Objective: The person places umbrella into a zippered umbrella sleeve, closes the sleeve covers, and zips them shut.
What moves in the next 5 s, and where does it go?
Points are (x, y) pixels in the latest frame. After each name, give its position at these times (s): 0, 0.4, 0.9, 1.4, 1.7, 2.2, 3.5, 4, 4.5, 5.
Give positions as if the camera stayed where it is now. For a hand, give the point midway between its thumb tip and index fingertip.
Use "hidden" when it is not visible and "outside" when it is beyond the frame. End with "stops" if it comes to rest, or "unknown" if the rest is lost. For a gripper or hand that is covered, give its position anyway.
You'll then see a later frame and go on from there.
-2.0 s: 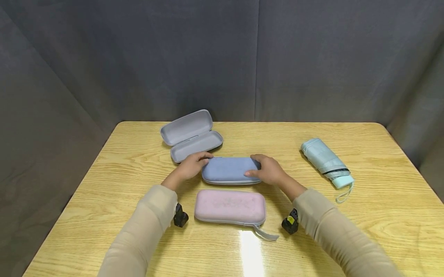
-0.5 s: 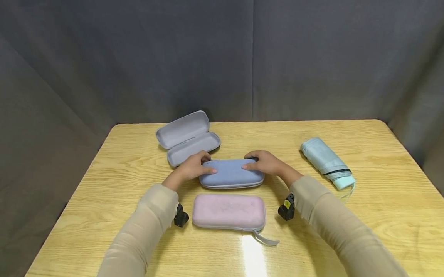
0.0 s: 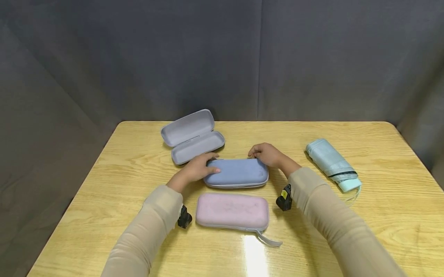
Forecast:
left hand: (221, 160) (223, 162) (224, 162) (224, 162) (225, 164) (231, 171) (231, 168) stops
right hand: (252, 154) (256, 157) (256, 161) (264, 163) (264, 160) (263, 159) (269, 162) (269, 168) (267, 173) (262, 178)

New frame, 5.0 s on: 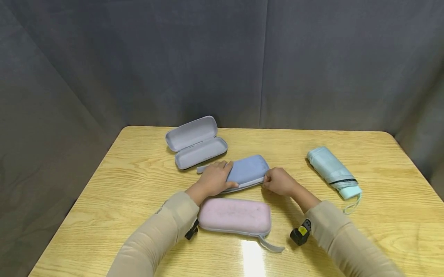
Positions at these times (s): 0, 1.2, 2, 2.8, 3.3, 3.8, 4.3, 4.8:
blue zippered case: (240, 174) (245, 171) (247, 170) (246, 166) (247, 168) (246, 172) (246, 178) (243, 174)
left hand: (236, 171) (239, 177) (248, 182) (250, 179) (254, 180) (253, 180) (244, 175) (242, 171)
right hand: (264, 183) (262, 172) (263, 175) (259, 186) (267, 183) (271, 181) stops

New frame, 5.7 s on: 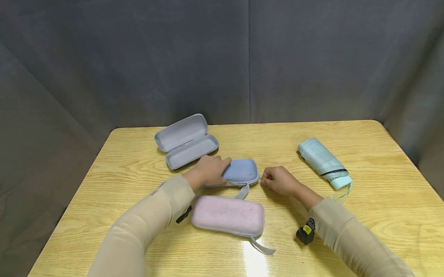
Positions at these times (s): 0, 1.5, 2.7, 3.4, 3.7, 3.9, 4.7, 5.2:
blue zippered case: (229, 172) (219, 173) (196, 180) (189, 183) stops
left hand: (230, 172) (219, 174) (197, 179) (191, 180) (190, 174) (189, 170) (177, 153) (177, 153)
right hand: (261, 179) (246, 184) (298, 163) (315, 158) (317, 160) (319, 161) (321, 163) (322, 163)

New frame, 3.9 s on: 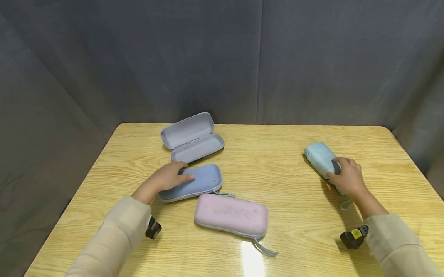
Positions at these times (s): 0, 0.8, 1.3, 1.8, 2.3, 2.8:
left hand: (194, 168) (182, 151) (182, 151) (184, 152) stops

